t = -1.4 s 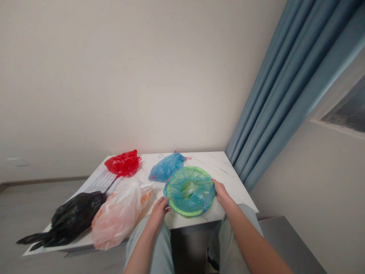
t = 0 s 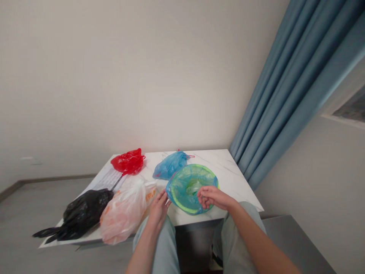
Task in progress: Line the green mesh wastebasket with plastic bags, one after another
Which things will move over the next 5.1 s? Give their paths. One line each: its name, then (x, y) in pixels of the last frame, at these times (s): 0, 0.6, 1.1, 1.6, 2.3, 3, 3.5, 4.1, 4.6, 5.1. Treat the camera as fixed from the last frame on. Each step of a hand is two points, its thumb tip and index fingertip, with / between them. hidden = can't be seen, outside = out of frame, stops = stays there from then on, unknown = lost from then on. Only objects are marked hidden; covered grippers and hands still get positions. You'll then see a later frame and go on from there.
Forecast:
blue drawstring plastic bag: (192, 189) (193, 188) (194, 190) (195, 191) (195, 193) (197, 196) (200, 202) (201, 204) (204, 204) (201, 215)
left hand: (168, 193)/(167, 191) (180, 206)/(179, 206) (176, 203)/(174, 210) (172, 206)/(173, 212) (168, 202)/(162, 198) (169, 201)/(170, 193) (163, 203)/(163, 201) (170, 203)/(165, 191) (174, 200)/(172, 196) (193, 201)/(193, 204)
right hand: (201, 192)/(199, 195) (207, 172)/(207, 171) (210, 175)/(211, 175) (212, 169)/(213, 168) (225, 169)/(224, 171) (226, 187)/(222, 177) (242, 187)/(240, 188) (238, 195)/(237, 196) (245, 184)/(245, 188) (203, 205)/(201, 207)

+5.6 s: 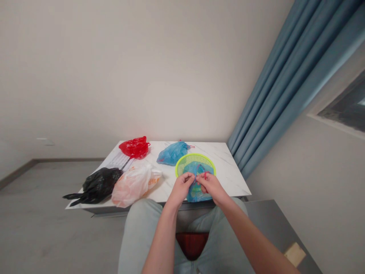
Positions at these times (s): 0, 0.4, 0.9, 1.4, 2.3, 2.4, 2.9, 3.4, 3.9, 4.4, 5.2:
blue drawstring plastic bag: (198, 183) (197, 182) (199, 183) (198, 176) (198, 176) (197, 175) (204, 184) (198, 188) (200, 193) (202, 191) (198, 188)
left hand: (196, 177)/(195, 181) (189, 174)/(190, 178) (199, 181)/(201, 186) (169, 170)/(165, 162) (164, 170)/(168, 167) (160, 170)/(164, 168) (179, 171)/(183, 173) (203, 180)/(205, 186) (201, 179)/(201, 177) (199, 178)/(199, 184) (195, 177)/(196, 175)
right hand: (195, 177)/(199, 182) (199, 176)/(202, 182) (205, 172)/(205, 172) (229, 165)/(232, 156) (241, 165)/(240, 165) (247, 163)/(244, 163) (226, 166)/(226, 165) (204, 177)/(202, 179) (201, 179)/(193, 177) (206, 174)/(200, 176) (201, 177)/(200, 175)

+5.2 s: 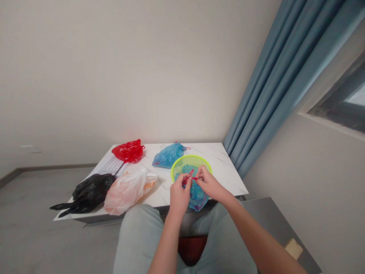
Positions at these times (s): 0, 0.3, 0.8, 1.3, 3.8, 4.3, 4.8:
blue drawstring plastic bag: (194, 190) (194, 188) (194, 189) (192, 178) (162, 171) stops
white plastic bag with orange print: (128, 191) (128, 191) (128, 191) (128, 191) (133, 190) (137, 187) (142, 182)
left hand: (191, 179)/(192, 178) (192, 179)/(194, 180) (190, 179)/(191, 179) (170, 175)/(170, 172) (141, 179)/(138, 170) (134, 186)/(134, 185) (130, 184)/(128, 179)
right hand: (197, 179)/(197, 177) (202, 180)/(194, 183) (198, 179)/(196, 182) (217, 171)/(215, 174) unknown

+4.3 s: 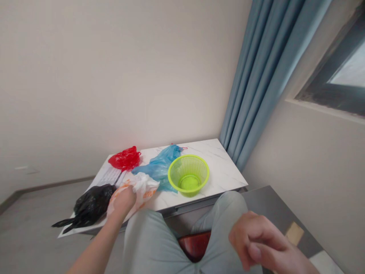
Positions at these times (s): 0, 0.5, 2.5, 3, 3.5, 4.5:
green mesh wastebasket: (189, 175) (189, 175) (235, 210) (239, 214) (227, 218) (222, 224)
white plastic bag with orange print: (136, 193) (139, 188) hidden hidden (223, 213) (218, 213)
left hand: (132, 193)/(132, 192) (126, 192)/(124, 187) (215, 237)/(206, 205) (221, 252)/(214, 210) (210, 236)/(202, 206) (197, 224)/(197, 207)

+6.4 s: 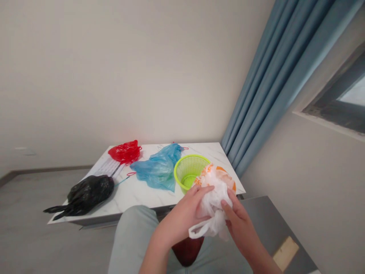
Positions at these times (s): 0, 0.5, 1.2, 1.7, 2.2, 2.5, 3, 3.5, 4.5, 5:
white plastic bag with orange print: (214, 200) (212, 200) (212, 210) (225, 216) (211, 206) (208, 207) (215, 219) (217, 222) (206, 175) (195, 168)
left hand: (211, 216)/(214, 189) (178, 189)/(183, 190) (207, 215)/(206, 190) (198, 206)/(206, 188) (168, 185)/(173, 183) (178, 186)/(182, 183) (190, 206)/(200, 185) (176, 196)/(183, 189) (173, 182)/(181, 166) (174, 163)/(175, 155)
right hand: (223, 202)/(222, 189) (242, 193)/(242, 189) (245, 189)/(236, 184) (249, 197)/(242, 187) (251, 192)/(250, 189) (246, 206)/(252, 185) (244, 208)/(239, 194) (249, 216)/(241, 205) (229, 168)/(225, 159) (209, 155)/(209, 152)

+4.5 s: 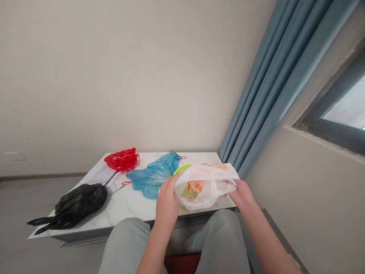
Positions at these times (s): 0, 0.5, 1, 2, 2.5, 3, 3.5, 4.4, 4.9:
green mesh wastebasket: (187, 177) (187, 177) (187, 177) (187, 177) (187, 177) (187, 177) (187, 177) (192, 185) (193, 185)
white plastic bag with orange print: (205, 186) (194, 178) (195, 185) (197, 186) (195, 190) (192, 194) (194, 187) (191, 190) (191, 191)
left hand: (172, 192)/(180, 176) (174, 173)/(175, 164) (186, 182)/(191, 171) (183, 172)/(183, 166) (183, 180)/(182, 182) (185, 181)/(186, 181) (176, 171)/(177, 174) (179, 170)/(176, 169) (172, 178)/(170, 180)
right hand: (227, 179)/(224, 170) (208, 166)/(207, 162) unknown

